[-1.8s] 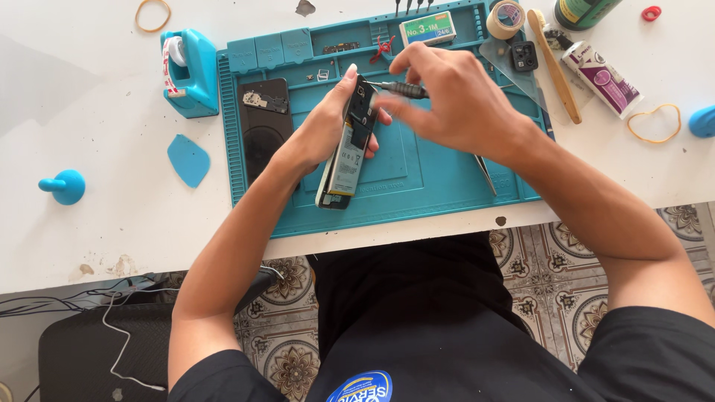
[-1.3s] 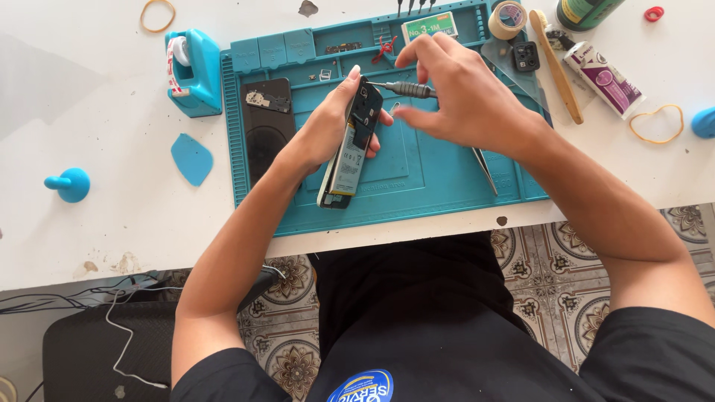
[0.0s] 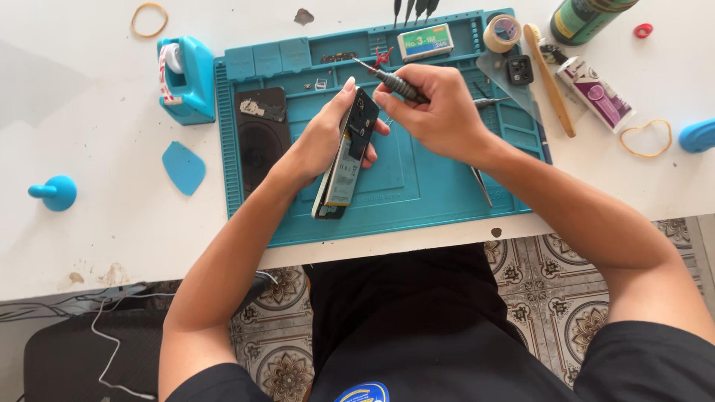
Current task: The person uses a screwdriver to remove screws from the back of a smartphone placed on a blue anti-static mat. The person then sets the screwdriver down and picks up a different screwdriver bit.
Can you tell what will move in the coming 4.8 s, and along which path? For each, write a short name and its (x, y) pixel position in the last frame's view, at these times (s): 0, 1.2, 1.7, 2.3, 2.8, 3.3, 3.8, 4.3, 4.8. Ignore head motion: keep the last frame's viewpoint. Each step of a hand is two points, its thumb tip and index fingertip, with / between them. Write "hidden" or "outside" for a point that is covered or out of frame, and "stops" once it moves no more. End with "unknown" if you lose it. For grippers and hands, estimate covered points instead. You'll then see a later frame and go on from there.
smartphone with exposed battery: (347, 154) (351, 156) (351, 156) (352, 159) (350, 158) (348, 157) (350, 155) (348, 154) (334, 139)
left hand: (346, 82)/(378, 116) (353, 83)/(376, 106) (354, 82)/(380, 102) (352, 85)/(378, 108) (352, 84)/(374, 111) (351, 84)/(372, 108) (354, 83)/(377, 106) (346, 82)/(376, 112) (313, 65)/(366, 73)
right hand: (380, 98)/(385, 102) (380, 92)/(385, 100) (374, 96)/(374, 102) (374, 99)/(373, 102) (370, 97)/(371, 99) (368, 105)/(374, 103) (370, 101)/(369, 103) (373, 96)/(371, 94) (382, 97)/(378, 89)

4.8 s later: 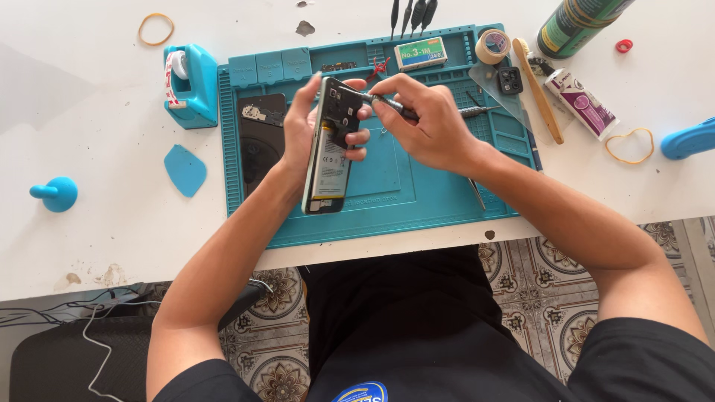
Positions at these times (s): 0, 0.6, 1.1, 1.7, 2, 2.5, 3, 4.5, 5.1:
smartphone with exposed battery: (332, 146) (329, 151) (329, 157) (343, 160) (336, 157) (304, 136) (308, 133) (322, 147) (320, 147)
precision screwdriver with ribbed grey handle: (393, 106) (397, 106) (403, 107) (410, 78) (414, 84) (423, 149) (415, 86) (418, 88) (396, 126)
left hand: (313, 75)/(364, 83) (326, 82)/(367, 100) (336, 88)/(366, 114) (370, 112)/(340, 94) (359, 95)/(339, 84) (261, 72)/(315, 66) (286, 71)/(323, 68) (304, 79)/(373, 94) (304, 81)/(369, 96)
right hand: (379, 106)/(375, 99) (381, 107)/(379, 103) (382, 110)/(391, 101) (399, 86)/(414, 82) (396, 90)/(413, 88) (422, 168)/(426, 161) (404, 95)/(417, 93) (400, 94)/(404, 80) (387, 140)/(385, 122)

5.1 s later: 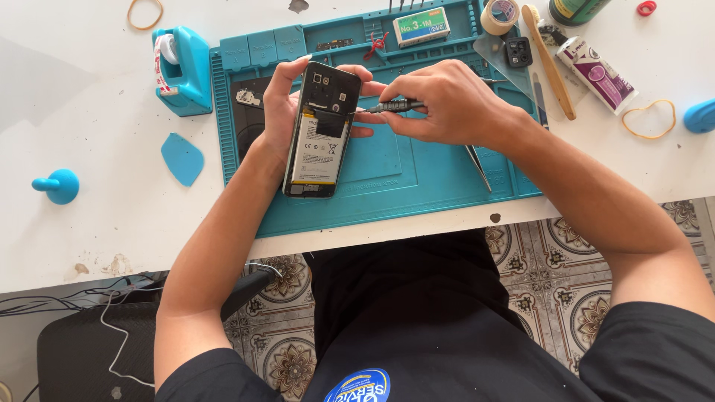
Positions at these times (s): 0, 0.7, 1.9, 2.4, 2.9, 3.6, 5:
smartphone with exposed battery: (321, 131) (321, 131) (331, 131) stops
precision screwdriver with ribbed grey handle: (399, 106) (394, 115) (398, 114) (396, 117) (396, 116) (405, 112) (449, 74)
left hand: (301, 61)/(370, 74) (308, 59)/(367, 76) (325, 58)/(376, 78) stops
right hand: (389, 121)/(387, 101) (372, 117)/(396, 116) (381, 116)/(402, 106) (384, 134)/(394, 98) (391, 128)/(397, 95) (386, 125)/(383, 104) (440, 85)/(414, 66)

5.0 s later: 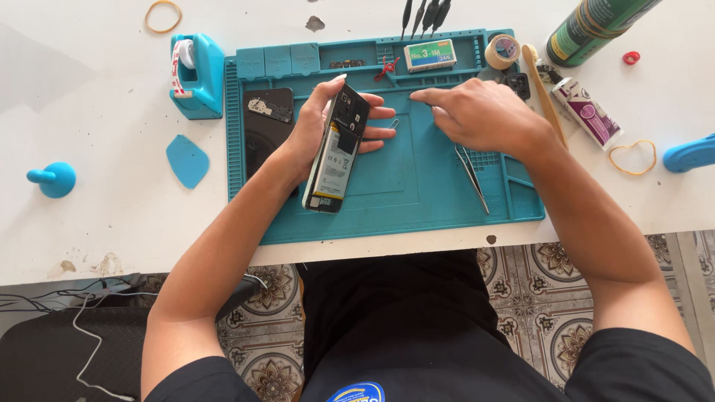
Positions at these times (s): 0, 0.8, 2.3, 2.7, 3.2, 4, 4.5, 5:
smartphone with exposed battery: (336, 148) (335, 148) (342, 147) (352, 146) (353, 142) (346, 145) (349, 148) (351, 148)
precision screwdriver with ribbed grey handle: (449, 102) (403, 125) (437, 94) (403, 132) (409, 120) (401, 126) (404, 128) (410, 126)
left hand: (337, 77)/(381, 102) (336, 76)/(381, 101) (345, 74)/(387, 100) (345, 72)/(389, 94) (346, 71)/(391, 89) (336, 75)/(385, 90) (343, 77)/(393, 94) (349, 75)/(394, 98)
right hand: (440, 111)/(416, 91) (389, 134)/(383, 118) (429, 104)/(434, 86) (397, 145)/(389, 124) (401, 131)/(398, 113) (392, 136)/(387, 121) (387, 135)/(397, 129) (390, 131)/(410, 126)

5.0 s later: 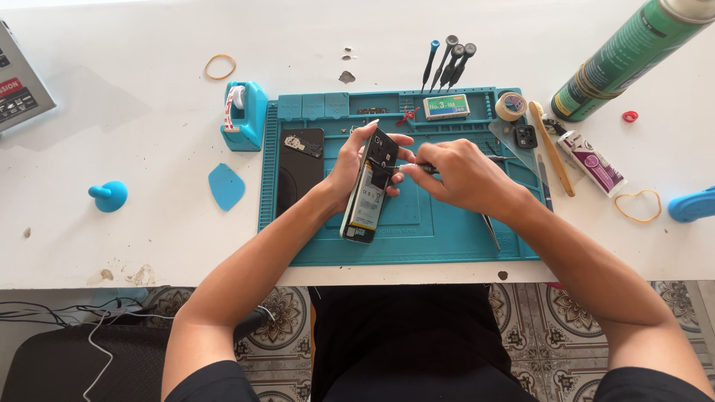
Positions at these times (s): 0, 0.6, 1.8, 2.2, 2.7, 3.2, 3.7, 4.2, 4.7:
precision screwdriver with ribbed grey handle: (426, 169) (426, 170) (460, 145) (460, 149) (421, 163) (412, 172) (413, 174) (418, 175) (419, 173)
right hand: (406, 171)/(425, 169) (409, 176)/(420, 156) (444, 143)/(440, 131) (454, 155)/(430, 143) (413, 174)/(404, 158) (399, 179)/(391, 163) (398, 184)/(392, 166) (403, 181)/(418, 171) (398, 178)/(404, 146)

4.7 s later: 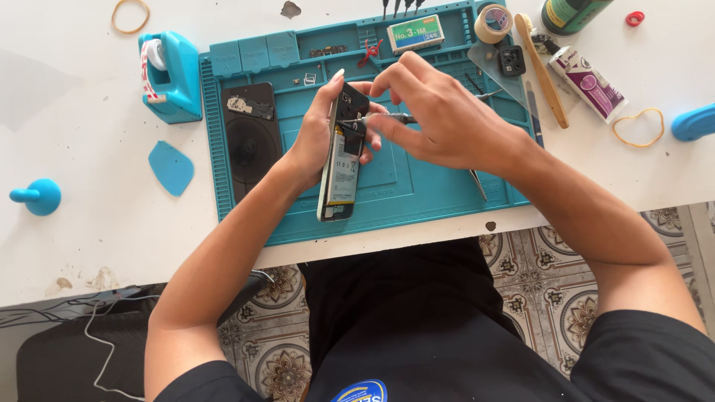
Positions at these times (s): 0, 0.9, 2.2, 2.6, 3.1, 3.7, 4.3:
smartphone with exposed battery: (343, 152) (344, 151) (344, 148) (344, 148) (343, 147) (344, 117) (304, 82)
precision screwdriver with ribbed grey handle: (394, 118) (389, 120) (386, 118) (388, 116) (438, 74) (449, 70) (400, 119)
left hand: (337, 73)/(379, 89) (336, 73)/(381, 95) (333, 72)/(380, 90) (333, 72)/(381, 90) (329, 71)/(374, 84) (339, 78)/(356, 53) (331, 97)/(331, 44)
right hand: (371, 127)/(373, 87) (374, 144)/(363, 90) (375, 133)/(369, 110) (376, 131)/(371, 109) (423, 80)/(407, 66) (437, 74)/(433, 55) (390, 131)/(380, 117)

